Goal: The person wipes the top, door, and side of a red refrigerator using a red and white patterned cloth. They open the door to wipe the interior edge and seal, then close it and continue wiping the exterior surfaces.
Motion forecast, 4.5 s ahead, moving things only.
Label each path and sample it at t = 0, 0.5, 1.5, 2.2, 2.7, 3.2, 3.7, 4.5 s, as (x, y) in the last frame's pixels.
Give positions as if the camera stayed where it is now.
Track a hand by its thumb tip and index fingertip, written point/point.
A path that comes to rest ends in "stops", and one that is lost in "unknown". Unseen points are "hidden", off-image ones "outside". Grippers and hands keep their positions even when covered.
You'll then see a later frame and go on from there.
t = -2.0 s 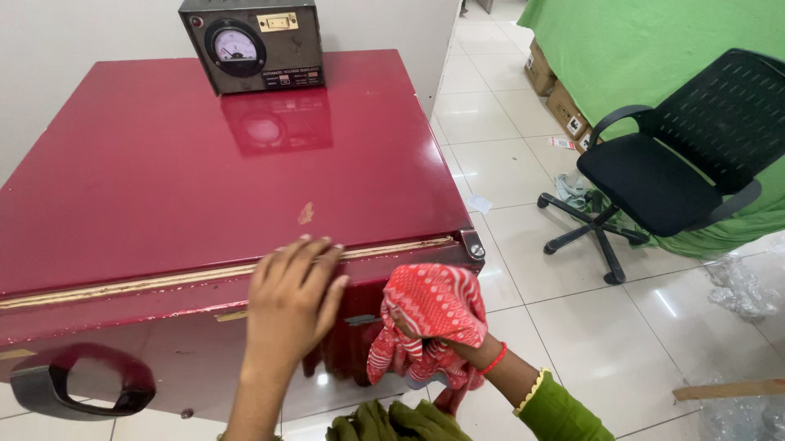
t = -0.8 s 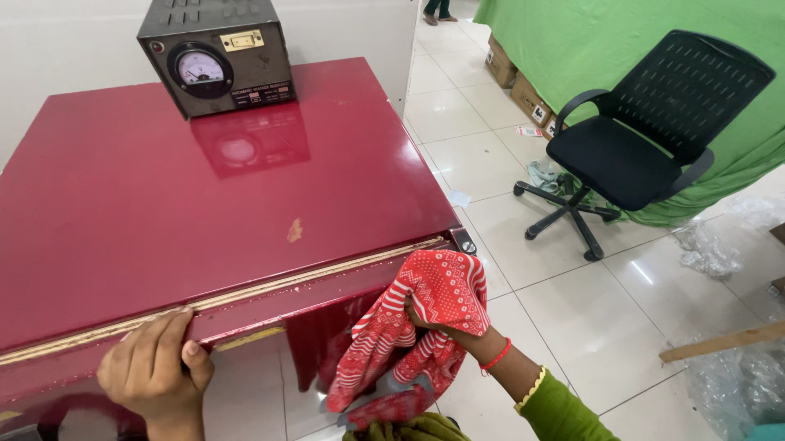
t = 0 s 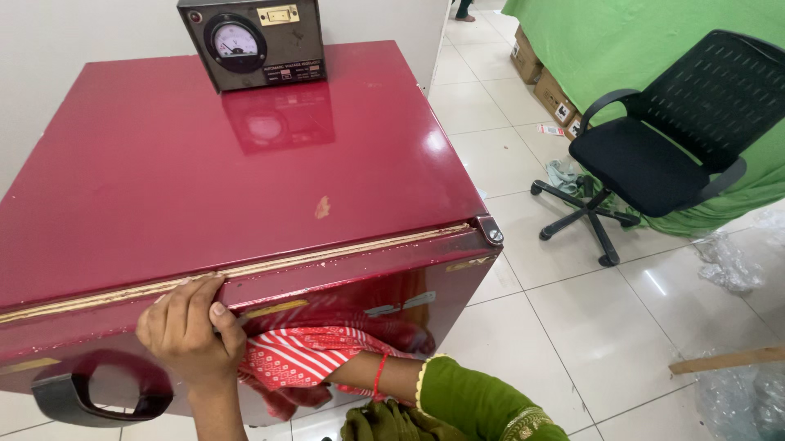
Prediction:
red and white patterned cloth: (304, 361) (285, 367) (428, 279) (398, 333) (276, 382) (147, 398) (103, 419) (257, 330)
left hand: (214, 300)/(219, 279) (220, 290)/(219, 274) (206, 291)/(207, 279) (191, 293)/(194, 280) (183, 312)/(181, 287) (8, 351)/outside (15, 337)/(0, 310) (11, 346)/outside
right hand: (303, 389)/(306, 383) (258, 373)/(260, 391) (425, 264)/(417, 242) (377, 317)/(373, 288) (230, 374)/(228, 354) (95, 399)/(100, 389) outside (250, 295)/(280, 295)

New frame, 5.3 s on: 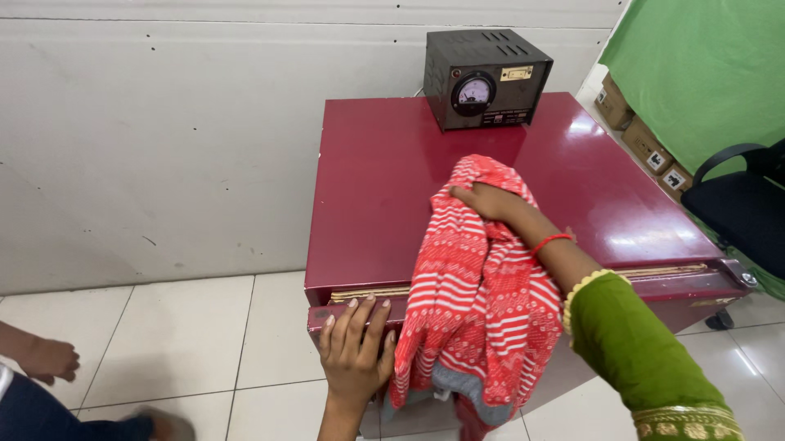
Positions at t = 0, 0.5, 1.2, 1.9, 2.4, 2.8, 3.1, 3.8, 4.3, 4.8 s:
red and white patterned cloth: (476, 288) (584, 270) (560, 263) (491, 268) (491, 304) (558, 291) (581, 282) (514, 341) (577, 342) (684, 327)
left hand: (389, 330)/(383, 306) (401, 317)/(394, 298) (450, 254)/(425, 223) (451, 255)/(423, 231) (456, 257)/(429, 226) (455, 268)/(429, 238) (456, 269)/(430, 241) (460, 266)/(434, 247) (460, 271)/(440, 256) (452, 274)/(433, 263)
right hand: (453, 189)/(481, 214) (574, 161)/(591, 189) (497, 216)/(518, 227) (439, 179)/(470, 199) (456, 274)/(493, 290) (538, 234)/(580, 256) (561, 217)/(592, 241) (506, 352)/(499, 330) (554, 338)/(564, 303) (658, 316)/(662, 286)

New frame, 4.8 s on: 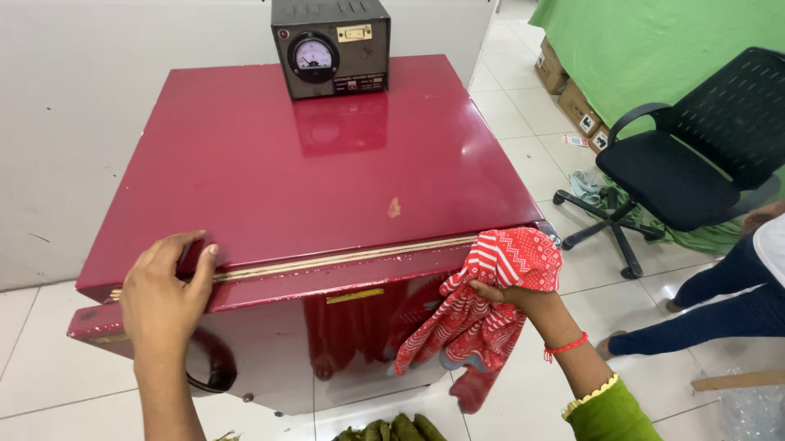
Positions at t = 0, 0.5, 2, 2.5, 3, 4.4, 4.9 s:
red and white patterned cloth: (493, 294) (484, 284) (460, 323) (481, 297) (439, 310) hidden (327, 272)
left hand: (211, 246)/(196, 235) (255, 238)/(218, 220) (375, 247)/(357, 234) unknown
right hand: (472, 284)/(478, 253) (450, 273)/(466, 249) (437, 300)/(446, 294) (488, 239)/(510, 238) (406, 277)/(425, 254) unknown

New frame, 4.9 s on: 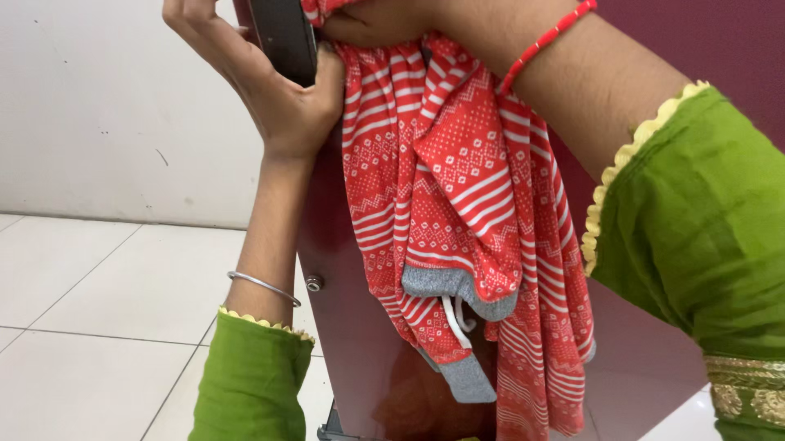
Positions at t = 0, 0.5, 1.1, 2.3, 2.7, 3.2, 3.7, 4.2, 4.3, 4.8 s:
red and white patterned cloth: (454, 196) (393, 206) (430, 257) (745, 213) (693, 237) (605, 252) (498, 246) (428, 302) (414, 296) (355, 316)
left hand: (309, 51)/outside (307, 32)/outside (277, 44)/outside (268, 134)/(203, 104) (290, 159)/(224, 129) (369, 195)/(324, 147) (345, 256)/(280, 226) (316, 278)/(289, 248) (324, 310)/(298, 267) (304, 340)/(243, 271)
right hand: (317, 36)/(333, 29) (291, 19)/(305, 22) (434, 185)/(459, 118) outside (650, 159)/(623, 164) (573, 135)/(539, 149) (461, 67)/(475, 81) (400, 201)/(410, 199) (362, 203)/(376, 194) (331, 249)/(343, 218)

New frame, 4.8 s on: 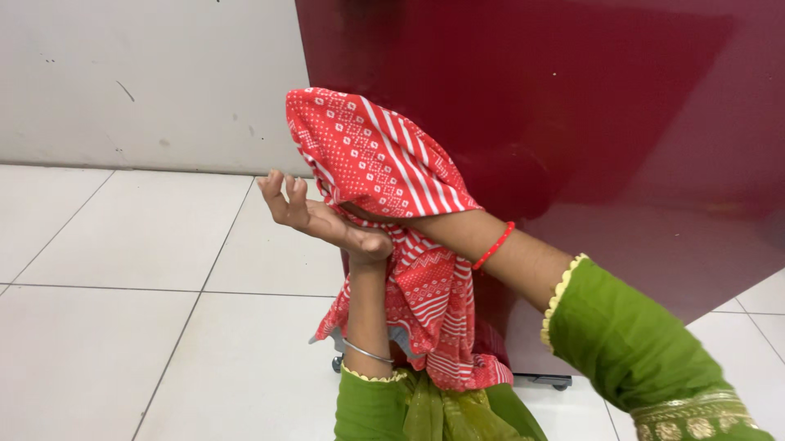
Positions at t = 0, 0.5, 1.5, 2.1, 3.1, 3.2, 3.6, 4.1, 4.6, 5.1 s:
red and white patterned cloth: (392, 227) (435, 255) hidden (675, 291) (740, 216) (756, 217) (731, 189) (688, 182) (690, 176) (702, 199)
left hand: (370, 244)/(296, 182) (287, 173)/(270, 142) (646, 62)/outside (677, 83)/(704, 8) (636, 95)/(679, 18) (633, 96)/(680, 18) (640, 78)/(664, 10) (578, 63)/outside (541, 47)/outside (503, 108)/(531, 39)
right hand: (369, 161)/(375, 130) (385, 210)/(388, 163) unknown

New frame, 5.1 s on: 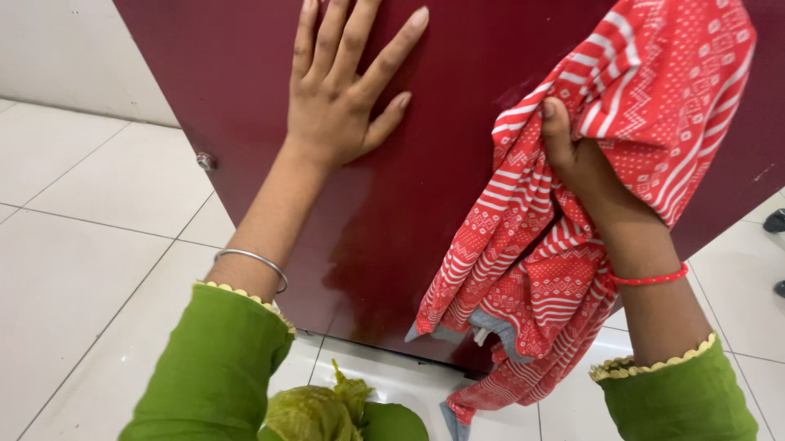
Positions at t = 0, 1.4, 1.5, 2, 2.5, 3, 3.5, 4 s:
red and white patterned cloth: (577, 208) (384, 149) (361, 146) (326, 214) (368, 278) (552, 236) (569, 296) (597, 303)
left hand: (391, 93)/(407, 30) (367, 224)/(338, 191) (378, 242)/(340, 206) (175, 207)/(181, 197) (309, 67)/(311, 57) (275, 134)/(232, 88) (302, 149)/(260, 126) (294, 146)/(248, 131)
right hand: (547, 106)/(565, 91) (265, 54)/(284, 1) (243, 60)/(259, 7) (289, 194)/(294, 158) (338, 230)/(348, 192) (587, 131)/(570, 163) (623, 221)/(599, 229) (643, 237)/(642, 241)

